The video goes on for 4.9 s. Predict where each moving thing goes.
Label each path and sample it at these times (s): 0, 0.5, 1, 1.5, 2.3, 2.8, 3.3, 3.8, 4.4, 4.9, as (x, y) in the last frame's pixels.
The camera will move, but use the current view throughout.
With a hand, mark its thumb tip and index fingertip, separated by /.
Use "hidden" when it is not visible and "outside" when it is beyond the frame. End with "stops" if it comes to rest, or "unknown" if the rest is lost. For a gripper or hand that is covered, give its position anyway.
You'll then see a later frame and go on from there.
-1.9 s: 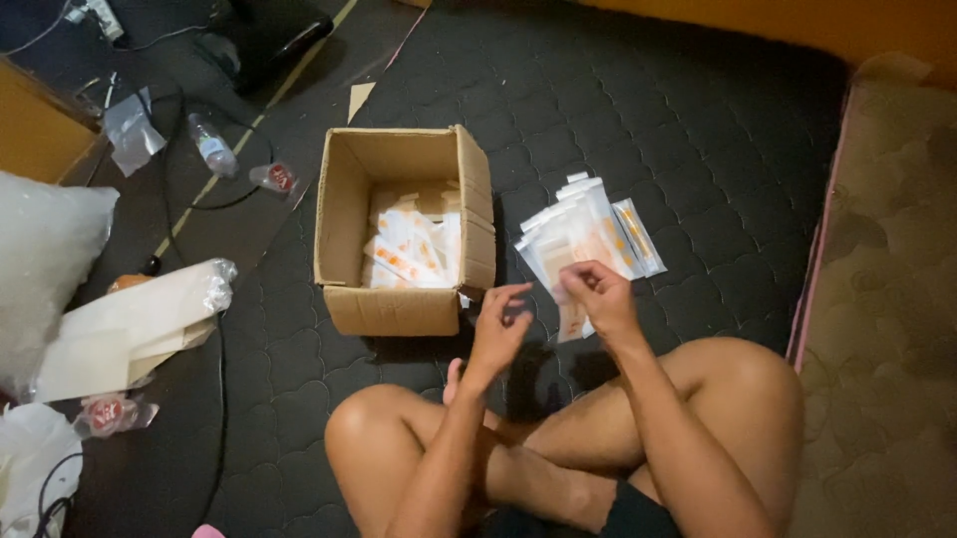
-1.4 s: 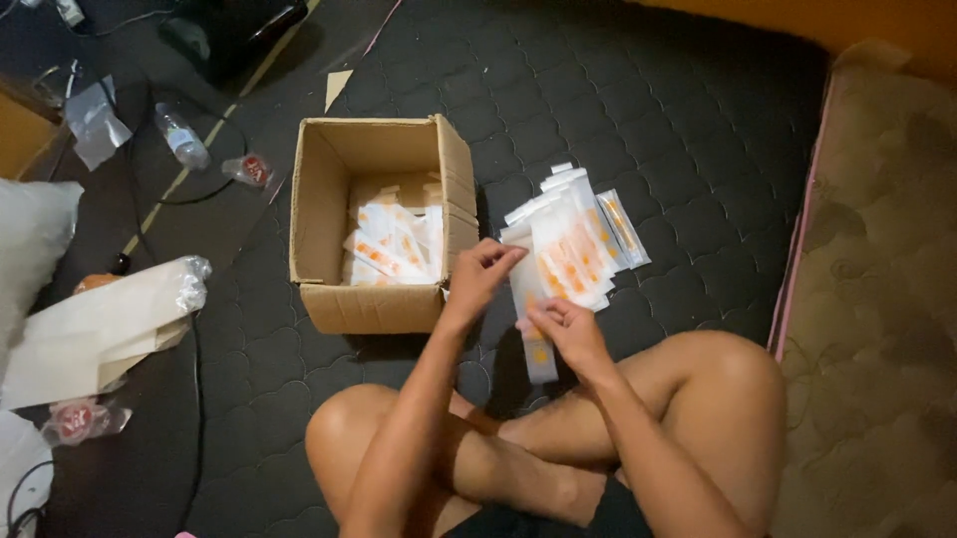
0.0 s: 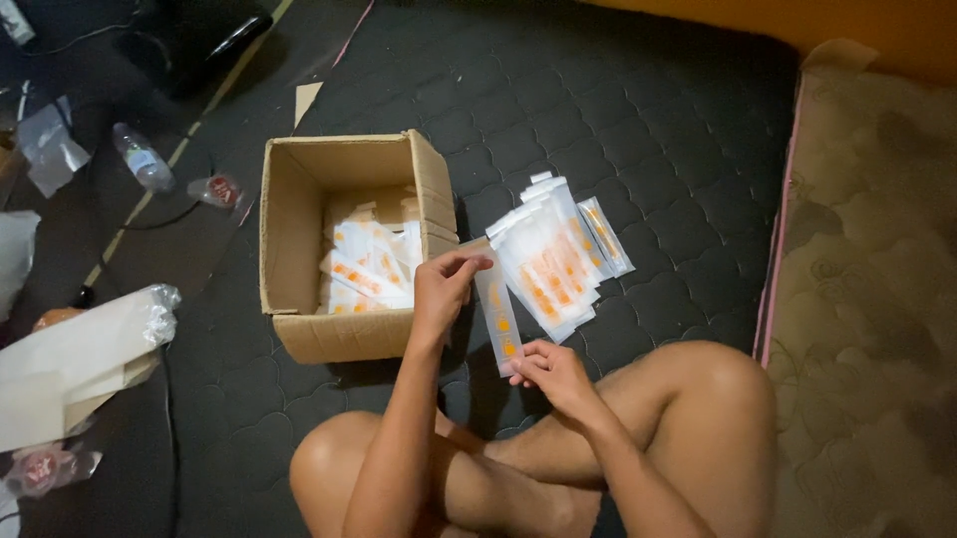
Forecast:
clear plastic sleeve with orange print: (495, 308) (494, 312) (530, 315) (537, 318) (498, 336) (497, 338) (520, 320) (530, 311) stops
left hand: (479, 264)/(488, 259) (476, 269)/(485, 261) (506, 299)/(514, 295) (535, 330)/(544, 308) (475, 265)/(483, 256) (471, 266)/(480, 270) (448, 304)/(449, 307) (470, 325)/(470, 325) (447, 321)/(452, 322) (454, 329)/(458, 331)
right hand: (516, 362)/(511, 356) (512, 366)/(508, 362) (532, 339)/(542, 348) (535, 313)/(546, 325) (528, 371)/(516, 383) (531, 368)/(519, 379) (576, 330)/(587, 317) (520, 312)/(524, 308) (567, 300)/(570, 299) (572, 299)/(575, 299)

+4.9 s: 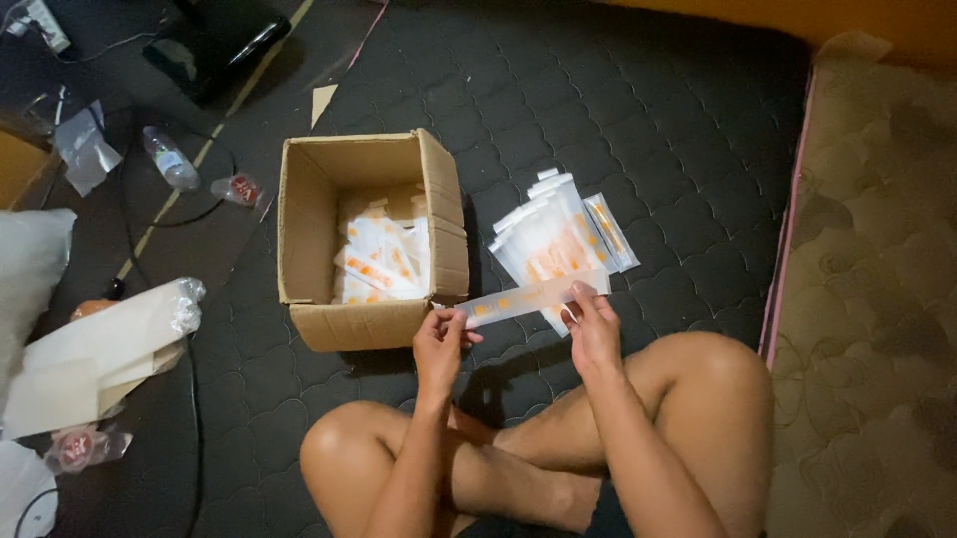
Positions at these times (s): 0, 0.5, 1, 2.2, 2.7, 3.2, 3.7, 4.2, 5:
clear plastic sleeve with orange print: (528, 299) (527, 283) (513, 303) (517, 286) (536, 300) (507, 290) (513, 295) (509, 296) (529, 335)
left hand: (460, 313)/(463, 315) (523, 272)/(516, 252) (505, 245)/(510, 255) (462, 256)/(464, 259) (491, 304)/(487, 309) (457, 300)/(455, 305) (452, 303)/(453, 307) (449, 304)/(450, 309) (513, 299)/(511, 298)
right hand: (574, 285)/(577, 286) (521, 265)/(523, 259) (509, 298)/(508, 295) (580, 316)/(585, 321) (503, 309)/(513, 310) (549, 279)/(560, 281) (570, 287)/(575, 286) (572, 286)/(576, 286) (520, 307)/(525, 299)

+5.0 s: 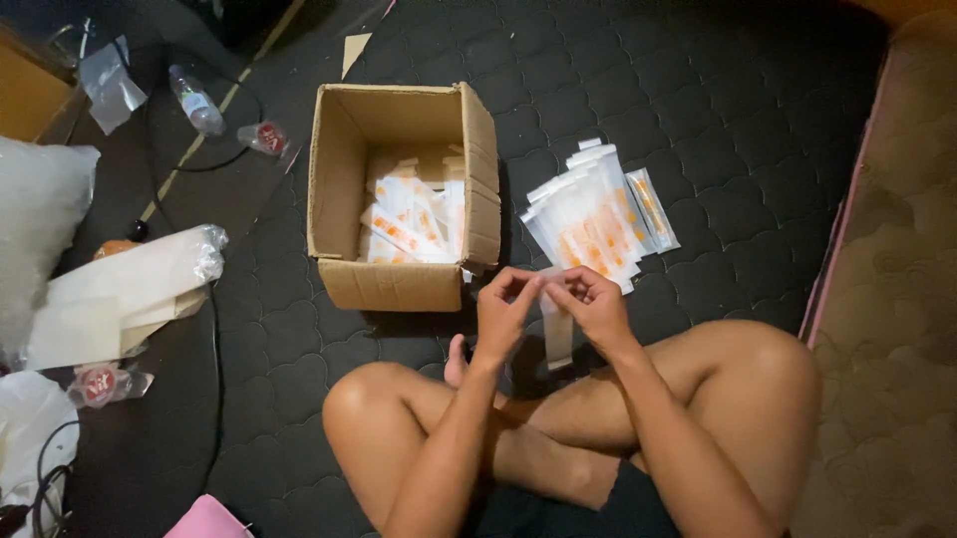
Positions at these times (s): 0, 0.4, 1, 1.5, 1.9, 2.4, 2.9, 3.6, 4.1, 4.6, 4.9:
clear plastic sleeve with orange print: (556, 317) (550, 302) (548, 290) (543, 299) (576, 296) (550, 277) (544, 272) (560, 254) (560, 255) (560, 246) (560, 246)
left hand: (543, 278)/(541, 277) (535, 225)/(531, 227) (526, 217)/(524, 216) (524, 231)/(525, 232) (552, 287)/(554, 278) (536, 234)/(535, 236) (524, 211)/(524, 214) (539, 202)/(539, 205) (551, 216)/(536, 204) (379, 175)/(382, 171) (372, 205)/(378, 199)
right hand: (548, 288)/(554, 280) (557, 319)/(561, 309) (572, 353)/(574, 329) (567, 368)/(558, 360) (594, 263)/(578, 279) (560, 280)/(550, 270) (571, 336)/(562, 328) (572, 294)/(578, 297) (576, 295)/(590, 293) (407, 211)/(405, 199) (441, 204)/(439, 195)

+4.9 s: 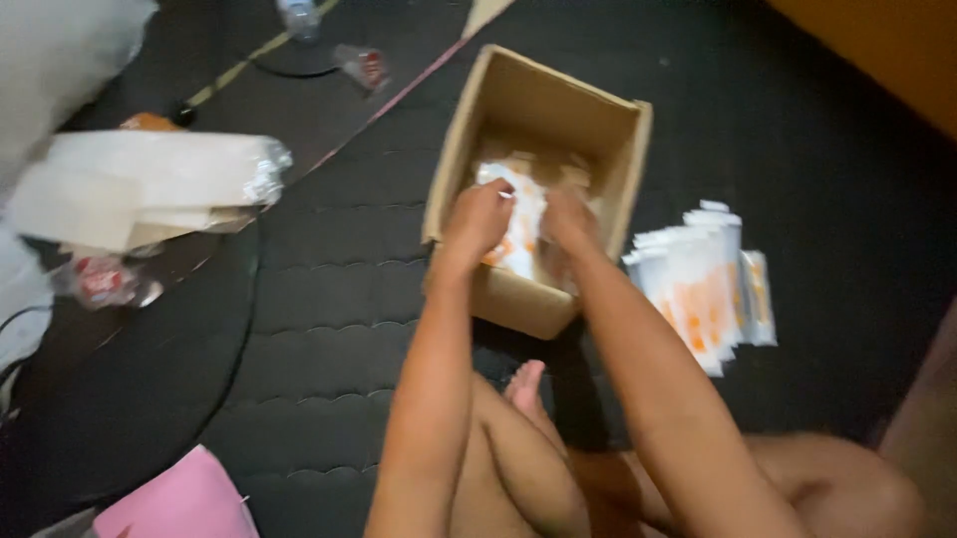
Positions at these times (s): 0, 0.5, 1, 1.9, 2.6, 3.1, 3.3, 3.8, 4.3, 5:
clear plastic sleeve with orange print: hidden (547, 188) (617, 200) (700, 362) (700, 351) (691, 349) (693, 351) (710, 358) (712, 358) (687, 372)
left hand: (510, 199)/(512, 193) (508, 200)/(515, 190) (606, 243)/(612, 196) (687, 366)/(680, 367) (639, 354)/(639, 355) (636, 353)/(632, 357) (639, 355)/(634, 356) (641, 373)/(637, 368) (720, 322)/(710, 320) (700, 295)/(691, 296)
right hand: (551, 215)/(549, 204) (543, 225)/(547, 217) (604, 194)/(611, 196) (674, 349)/(675, 345) (755, 353)/(752, 350) (750, 351)/(747, 350) (753, 351)/(753, 353) (781, 335)/(779, 339) (708, 333)/(709, 326) (677, 431)/(670, 418)

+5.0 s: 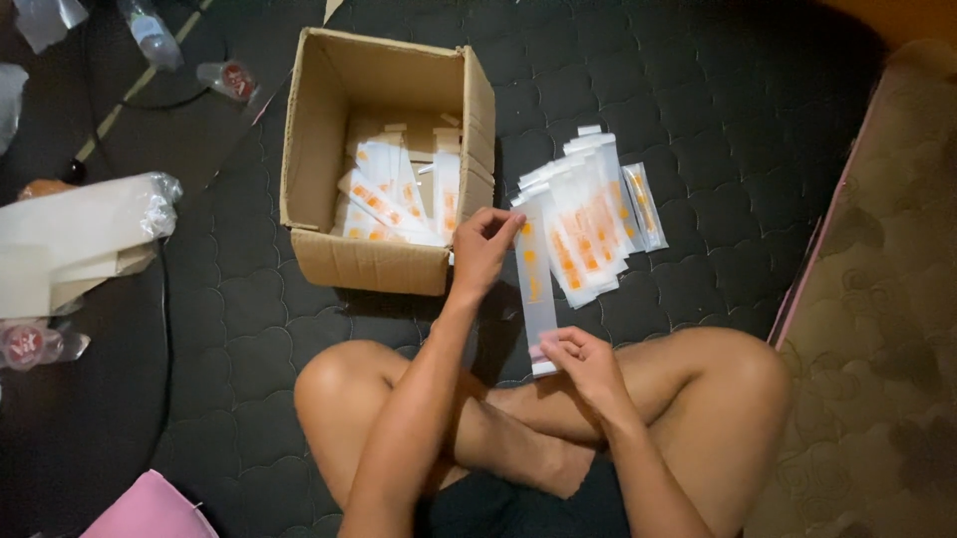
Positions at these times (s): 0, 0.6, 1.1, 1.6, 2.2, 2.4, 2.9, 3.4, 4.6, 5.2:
clear plastic sleeve with orange print: (535, 290) (532, 292) (552, 271) (566, 290) (557, 265) (553, 267) (555, 269) (578, 276) (545, 281) (535, 283)
left hand: (524, 217)/(520, 220) (521, 219)/(518, 222) (486, 241)/(485, 241) (513, 294)/(512, 293) (484, 280)/(483, 279) (480, 279)/(481, 278) (484, 284)/(485, 279) (500, 291)/(503, 296) (545, 208)/(541, 219) (528, 209)/(531, 218)
right hand: (541, 346)/(538, 336) (543, 344)/(539, 338) (612, 301)/(609, 302) (530, 285)/(534, 287) (610, 259)/(612, 257) (609, 261)/(610, 259) (612, 260)/(614, 261) (628, 254)/(631, 256) (550, 348)/(546, 334) (545, 358)/(539, 348)

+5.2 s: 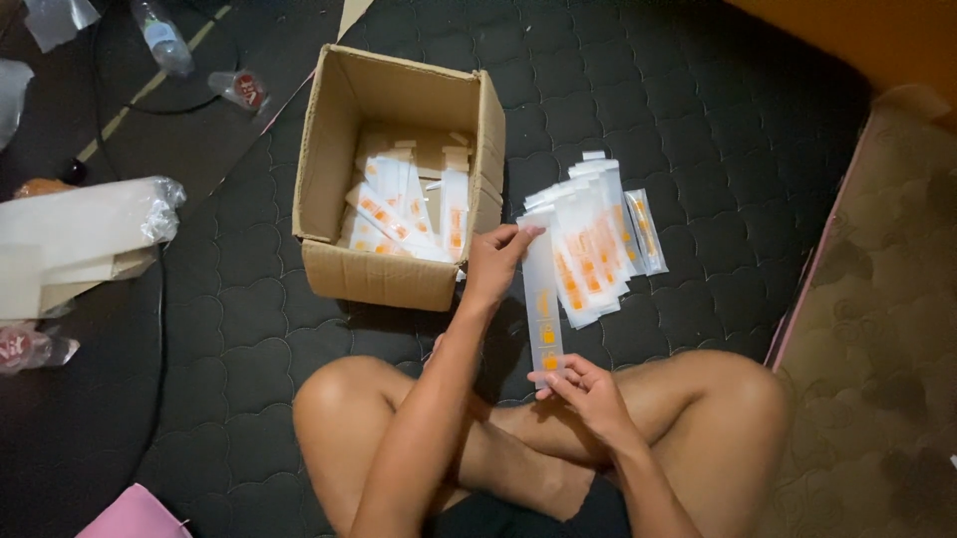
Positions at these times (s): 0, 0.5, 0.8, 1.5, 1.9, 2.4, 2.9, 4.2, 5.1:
clear plastic sleeve with orange print: (541, 302) (541, 304) (542, 308) (565, 301) (545, 305) (540, 317) (541, 318) (549, 309) (578, 279)
left hand: (538, 229)/(540, 239) (535, 230)/(539, 239) (535, 234)/(540, 234) (555, 247)/(558, 228) (548, 240)/(544, 237) (538, 239)/(540, 246) (537, 242)/(539, 248) (512, 298)/(510, 297) (502, 291)/(501, 294)
right hand: (548, 377)/(542, 367) (547, 377)/(542, 373) (551, 381)/(541, 386) (612, 253)/(563, 259) (558, 305)/(540, 306) (561, 374)/(536, 383) (561, 379)/(536, 385) (539, 305)/(511, 331) (620, 271)/(621, 273)

